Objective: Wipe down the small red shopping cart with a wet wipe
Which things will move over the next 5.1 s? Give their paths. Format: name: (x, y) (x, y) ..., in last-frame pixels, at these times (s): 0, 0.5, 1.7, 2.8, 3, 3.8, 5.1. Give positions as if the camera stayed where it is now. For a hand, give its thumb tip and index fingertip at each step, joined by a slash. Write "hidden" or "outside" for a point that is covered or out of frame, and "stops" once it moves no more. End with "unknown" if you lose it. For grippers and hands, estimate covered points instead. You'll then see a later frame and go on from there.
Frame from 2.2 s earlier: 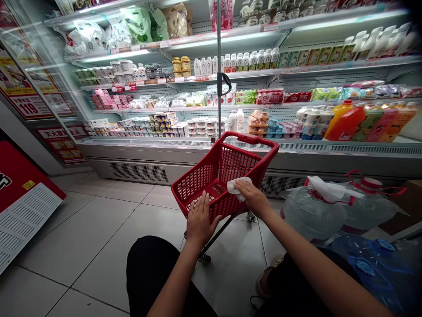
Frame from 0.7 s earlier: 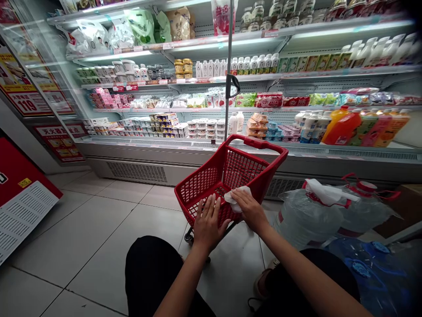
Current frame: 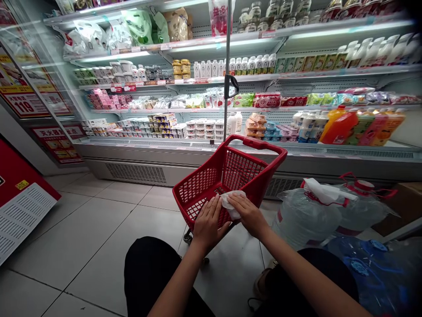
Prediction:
small red shopping cart: (226, 183) (224, 183) (227, 181) (231, 180) (233, 181) stops
white wet wipe: (232, 202) (233, 198) (222, 204) (224, 206) (228, 202) (232, 201) (241, 210)
left hand: (228, 222)/(223, 199) (230, 221)/(221, 196) (221, 220)/(215, 197) (217, 223)/(213, 200) (207, 222)/(205, 201) (208, 221)/(205, 201) (219, 223)/(222, 205)
right hand: (241, 210)/(227, 198) (241, 207)/(228, 193) (228, 211)/(215, 199) (231, 215)/(217, 201) (239, 211)/(223, 198) (241, 211)/(226, 196) (251, 222)/(237, 204)

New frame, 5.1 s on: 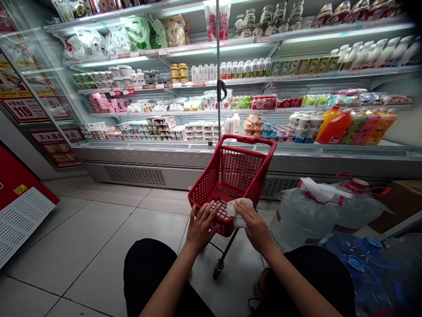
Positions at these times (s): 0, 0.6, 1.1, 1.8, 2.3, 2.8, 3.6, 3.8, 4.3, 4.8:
small red shopping cart: (231, 183) (229, 187) (220, 181) (221, 178) (217, 180) (218, 179) (221, 180) stops
white wet wipe: (238, 210) (242, 220) (240, 208) (246, 208) (250, 201) (252, 199) (254, 206) (243, 210) (257, 206) (245, 211)
left hand: (217, 223)/(219, 205) (214, 232)/(220, 215) (225, 227)/(226, 206) (233, 223)/(236, 200) (227, 221)/(231, 199) (226, 221)/(230, 199) (229, 222)/(235, 200) (231, 225)/(236, 200) stops
right hand: (249, 222)/(234, 204) (255, 228)/(239, 209) (253, 232)/(236, 210) (251, 223)/(239, 201) (263, 214)/(250, 195) (265, 213)/(252, 194) (265, 217)/(252, 199) (251, 223)/(239, 203) (267, 217)/(255, 198) (258, 221)/(243, 204)

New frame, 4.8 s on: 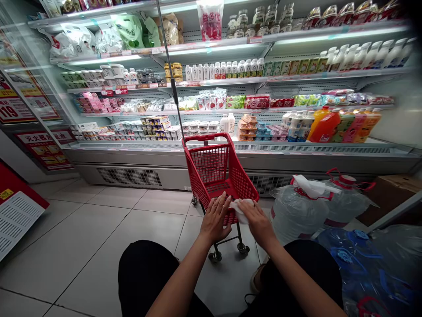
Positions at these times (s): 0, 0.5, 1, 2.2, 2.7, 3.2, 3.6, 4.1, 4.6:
white wet wipe: (240, 209) (237, 208) (247, 206) (250, 207) (249, 211) (261, 210) (255, 211) (261, 210) (260, 208)
right hand: (253, 218)/(238, 202) (238, 224)/(226, 207) (253, 219)/(241, 201) (260, 221)/(247, 201) (253, 229)/(241, 206) (264, 226)/(256, 204) (249, 224)/(249, 205) (262, 221)/(262, 205) (265, 217)/(262, 202)

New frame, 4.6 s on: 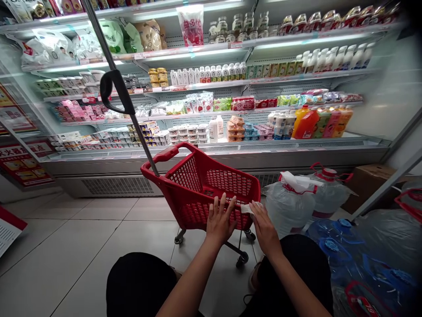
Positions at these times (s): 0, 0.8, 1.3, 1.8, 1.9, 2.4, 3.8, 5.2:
white wet wipe: (250, 209) (246, 207) (241, 205) (247, 202) (239, 202) (239, 199) (227, 197) (234, 198)
left hand: (236, 221)/(235, 198) (233, 221)/(234, 199) (232, 221)/(233, 199) (231, 222)/(231, 198) (231, 222)/(232, 198) (213, 215)/(216, 193) (217, 217)/(219, 195) (218, 220)/(221, 197)
right hand: (255, 217)/(252, 203) (249, 221)/(243, 204) (245, 218)/(240, 202) (252, 214)/(247, 198) (245, 214)/(239, 198) (244, 211)/(239, 196) (234, 209)/(227, 194) (235, 210)/(229, 196)

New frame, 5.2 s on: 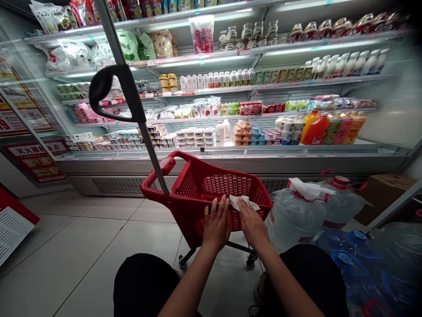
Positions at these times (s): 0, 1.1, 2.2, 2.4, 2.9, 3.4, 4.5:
white wet wipe: (242, 203) (247, 201) (237, 201) (258, 202) (243, 204) (255, 203) (227, 203)
left hand: (226, 224)/(229, 201) (219, 222)/(222, 198) (213, 218)/(217, 197) (213, 218)/(217, 197) (210, 218)/(219, 197) (210, 219)/(217, 197) (210, 220)/(215, 199)
right hand: (243, 215)/(237, 200) (248, 211)/(242, 197) (245, 214)/(235, 199) (261, 213)/(255, 199) (252, 217)/(240, 202) (257, 213)/(252, 200) (234, 217)/(224, 201)

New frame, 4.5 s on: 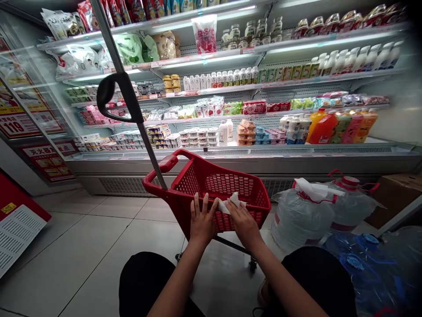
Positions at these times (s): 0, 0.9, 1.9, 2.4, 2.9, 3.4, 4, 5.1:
white wet wipe: (230, 203) (262, 207) (224, 201) (210, 200) (220, 200) (249, 202) (259, 206) (251, 214)
left hand: (213, 220)/(218, 199) (212, 221)/(217, 199) (194, 212)/(198, 192) (194, 213)/(197, 192) (205, 214)/(210, 194) (217, 215)/(219, 195) (214, 220)/(220, 200) (211, 220)/(214, 195)
right hand: (237, 217)/(226, 201) (264, 220)/(258, 203) (228, 213)/(219, 198) (218, 212)/(207, 198) (224, 213)/(215, 197) (252, 214)/(245, 199) (260, 218)/(255, 202) (255, 228)/(249, 212)

